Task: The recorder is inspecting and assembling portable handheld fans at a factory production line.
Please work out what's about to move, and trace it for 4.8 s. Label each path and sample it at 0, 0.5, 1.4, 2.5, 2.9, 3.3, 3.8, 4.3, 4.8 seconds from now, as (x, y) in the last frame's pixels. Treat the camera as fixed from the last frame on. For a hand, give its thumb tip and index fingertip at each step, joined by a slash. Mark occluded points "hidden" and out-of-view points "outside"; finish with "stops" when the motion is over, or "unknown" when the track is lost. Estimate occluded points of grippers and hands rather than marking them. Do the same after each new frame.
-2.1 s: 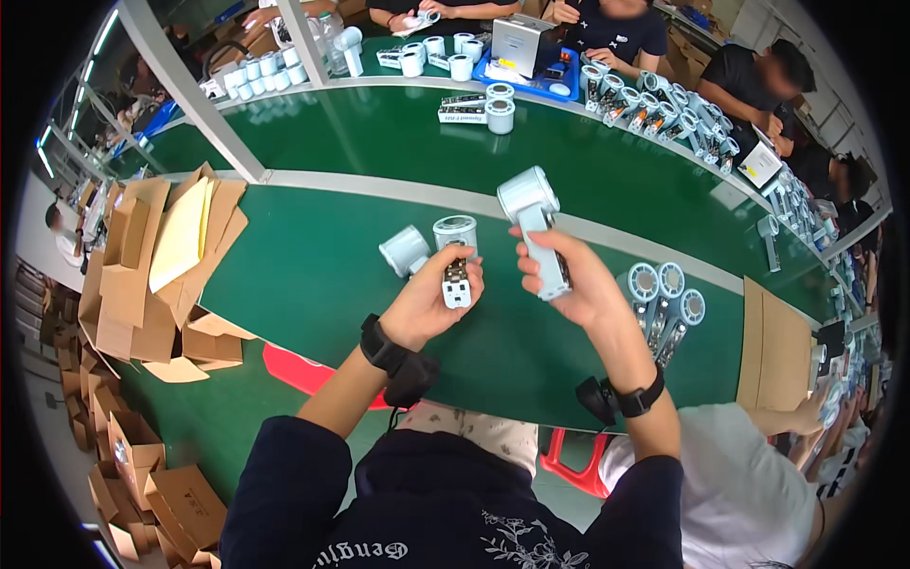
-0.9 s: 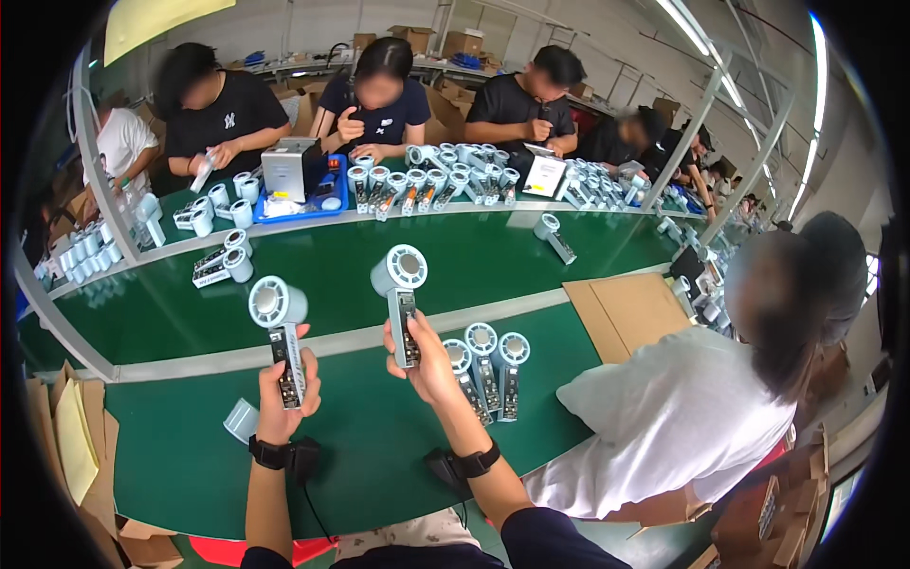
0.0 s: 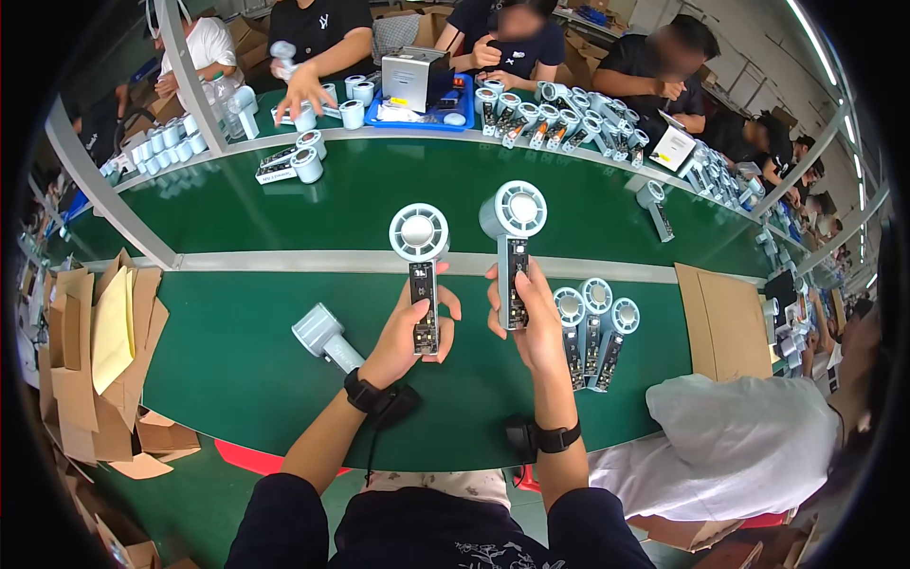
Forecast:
light blue handheld fan: (422, 275) (424, 277) (419, 277) (414, 274) (414, 273) (412, 273) (412, 274) (414, 270) (399, 265)
light blue handheld fan: (513, 252) (500, 259) (500, 256) (492, 261) (493, 262) (498, 259) (494, 261) (508, 257) (637, 240)
left hand: (423, 296)/(444, 264) (427, 301)/(442, 259) (425, 303)/(440, 263) (421, 299)/(436, 261) (421, 297)/(436, 261) (420, 296)/(435, 262) (419, 294)/(435, 263) (420, 291)/(436, 261) (403, 284)/(422, 257)
right hand: (525, 271)/(498, 266) (525, 276)/(493, 272) (524, 275)/(492, 273) (514, 281)/(486, 267) (512, 282)/(486, 270) (517, 281)/(490, 277) (514, 281)/(487, 266) (518, 279)/(497, 261) (607, 280)/(624, 248)

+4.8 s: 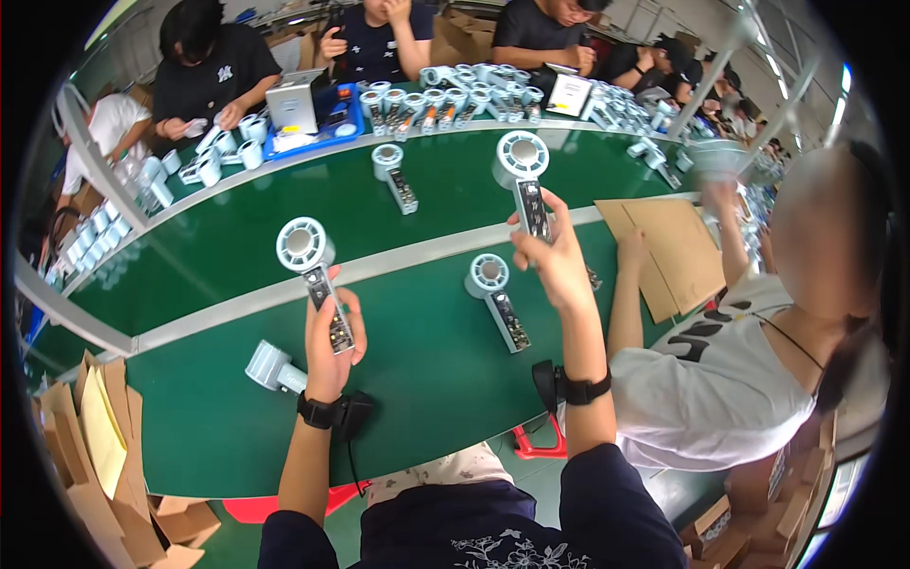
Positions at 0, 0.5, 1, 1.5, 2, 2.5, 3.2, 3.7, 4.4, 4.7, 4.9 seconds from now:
light blue handheld fan: (317, 282) (317, 278) (312, 280) (318, 277) (301, 403) (305, 477) (326, 457) (340, 455) (325, 434) (335, 431) (337, 431)
light blue handheld fan: (528, 188) (602, 234) (599, 245) stops
light blue handheld fan: (394, 176) (394, 176) (394, 176) (323, 185) (362, 409) (410, 500) (381, 451) (376, 445) stops
left hand: (325, 298)/(336, 268) (323, 294)/(335, 266) (315, 291)/(330, 266) (326, 291)/(337, 263) (314, 433)/(321, 379) (326, 502)/(322, 450) (345, 482)/(339, 436) (355, 473)/(354, 434) (341, 446)/(339, 416) (345, 443)/(349, 416) (348, 446)/(348, 416)
right hand: (516, 234)/(526, 200) (607, 239)/(617, 232) (448, 155)/(457, 162) (333, 202)/(349, 204) (437, 358)/(412, 349) (449, 463)/(425, 443) (421, 443)/(405, 425) (414, 442)/(399, 424) (419, 434)/(405, 421) stops

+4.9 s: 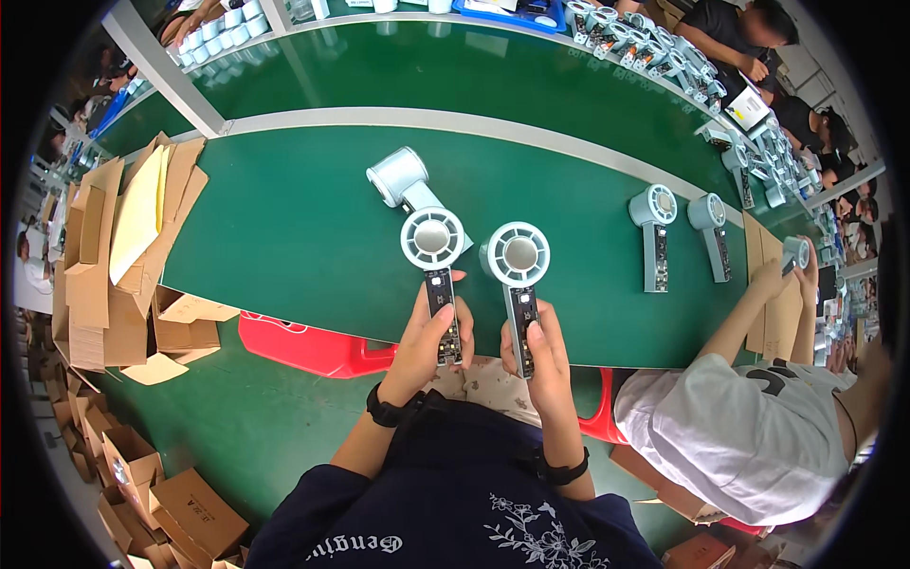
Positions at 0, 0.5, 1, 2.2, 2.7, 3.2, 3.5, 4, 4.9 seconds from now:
light blue handheld fan: (439, 283) (436, 284) (445, 292) (443, 290) (504, 283) (573, 254) (587, 241) (591, 237) (605, 242)
light blue handheld fan: (519, 296) (522, 291) (521, 289) (508, 302) (571, 296) (628, 259) stops
light blue handheld fan: hidden (680, 107) (680, 107) (680, 107) (680, 107) (680, 107) (680, 107) (680, 107) (577, 65)
light blue handheld fan: (739, 174) (739, 174) (739, 174) (739, 174) (739, 174) (739, 174) (739, 174) (739, 174) (629, 94)
left hand: (446, 303)/(459, 273) (446, 304)/(460, 275) (454, 314)/(466, 281) (443, 297)/(464, 296) (504, 289)/(518, 298) (578, 253)/(580, 271) (600, 244)/(597, 266) (605, 243)/(585, 267) (541, 68)/(539, 45)
right hand: (532, 322)/(516, 303) (532, 317)/(516, 301) (531, 317)/(515, 301) (515, 315)/(504, 313) (569, 306)/(556, 305) (628, 264)/(615, 276) (632, 255)/(619, 267) (634, 252)/(636, 269) (562, 119)/(583, 133)

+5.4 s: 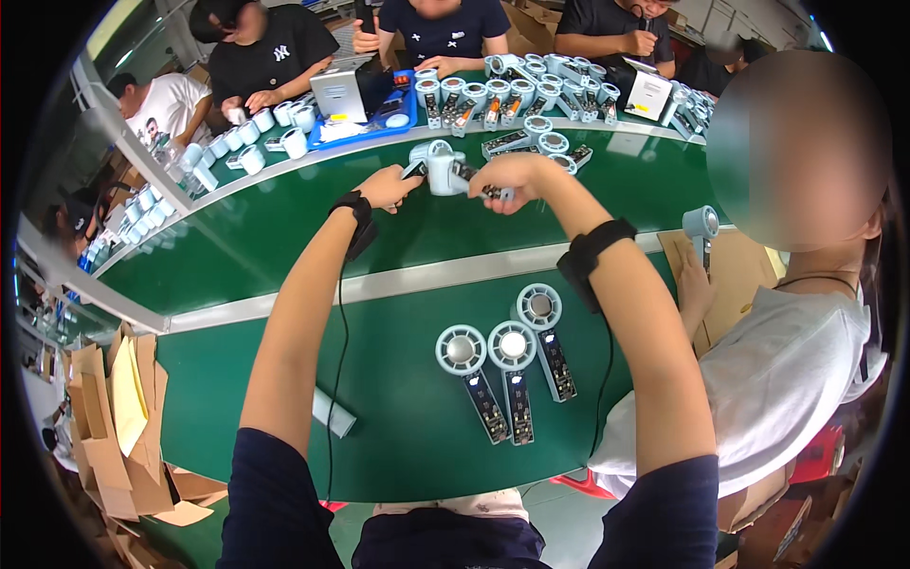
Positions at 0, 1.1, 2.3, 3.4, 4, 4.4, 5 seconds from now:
light blue handheld fan: (419, 162) (290, 492) (306, 491) (330, 486) (331, 486) (351, 485) (396, 444)
light blue handheld fan: (464, 179) (296, 533) (335, 505) (366, 493) (369, 493) (400, 481) (517, 469)
left hand: (421, 183)/(407, 187) (331, 489)/(332, 452) (340, 488)/(345, 452) (359, 487)/(363, 452) (356, 486)/(362, 452) (368, 478)/(383, 456) (405, 437)/(423, 434)
right hand: (468, 195)/(478, 195) (398, 477)/(374, 473) (408, 481)/(385, 476) (421, 480)/(396, 475) (421, 482)/(396, 478) (449, 461)/(417, 474) (551, 463)/(532, 468)

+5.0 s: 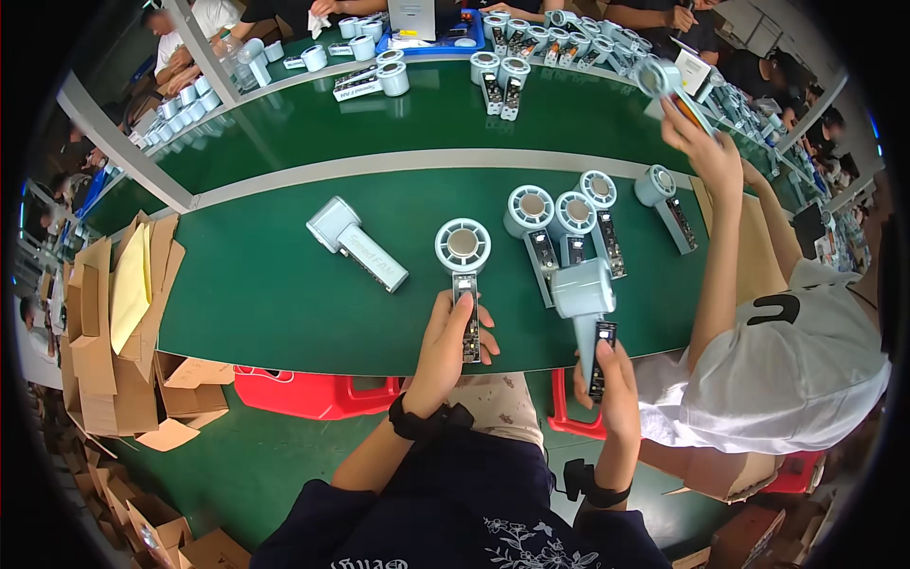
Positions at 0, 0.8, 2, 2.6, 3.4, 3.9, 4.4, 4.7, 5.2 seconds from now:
light blue handheld fan: (465, 286) (510, 272) (534, 262) stops
light blue handheld fan: (589, 321) (631, 226) stops
light blue handheld fan: (355, 243) (355, 243) (355, 243) (354, 241) (416, 278) (425, 279) (419, 286) (419, 286) (411, 289)
left hand: (465, 295)/(479, 301) (509, 273)/(512, 293) (416, 347)/(435, 344) (396, 354)/(413, 341) (428, 291)/(441, 276) (416, 293)/(444, 278) (417, 298)/(444, 285) (418, 299)/(444, 286) (406, 299)/(437, 288)
right hand: (608, 338)/(585, 349) (630, 243)/(633, 259) (416, 315)/(427, 273) (371, 273)/(393, 246) (436, 300)/(418, 300) (440, 296)/(420, 302) (432, 309)/(418, 304) (430, 312)/(416, 304) (422, 318)/(412, 303)

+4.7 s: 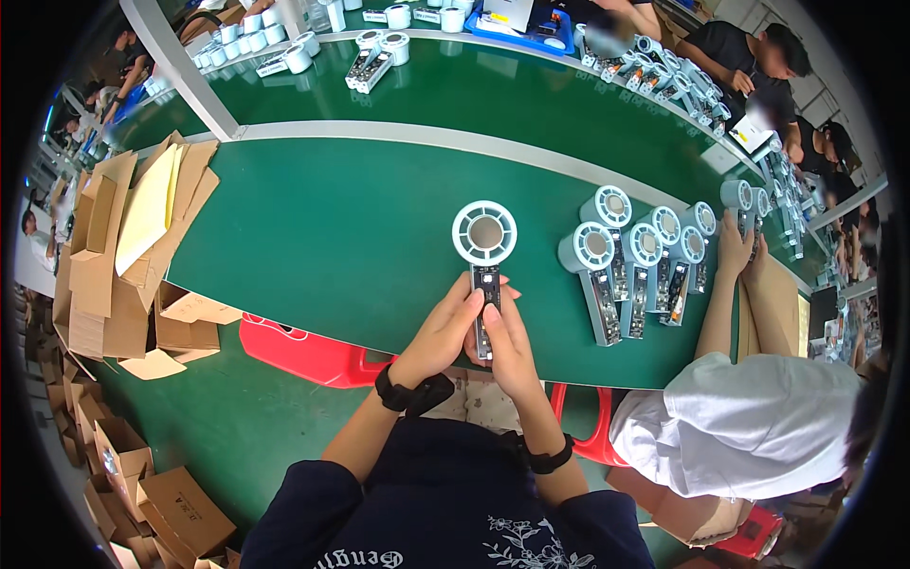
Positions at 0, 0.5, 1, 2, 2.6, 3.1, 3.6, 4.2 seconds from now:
light blue handheld fan: (485, 277) (474, 278) (478, 278) (490, 268) (505, 272) (492, 278) stops
left hand: (478, 289)/(504, 281) (465, 286)/(495, 281) (468, 287)/(496, 281) outside (428, 487)/(458, 499) (418, 297)/(416, 257) (412, 297)/(412, 261) (342, 181)/(336, 145)
right hand: (488, 306)/(472, 294) (477, 310)/(467, 291) (482, 310)/(469, 292) (512, 296)/(480, 295) (510, 299)/(480, 298) (497, 306)/(473, 307) stops

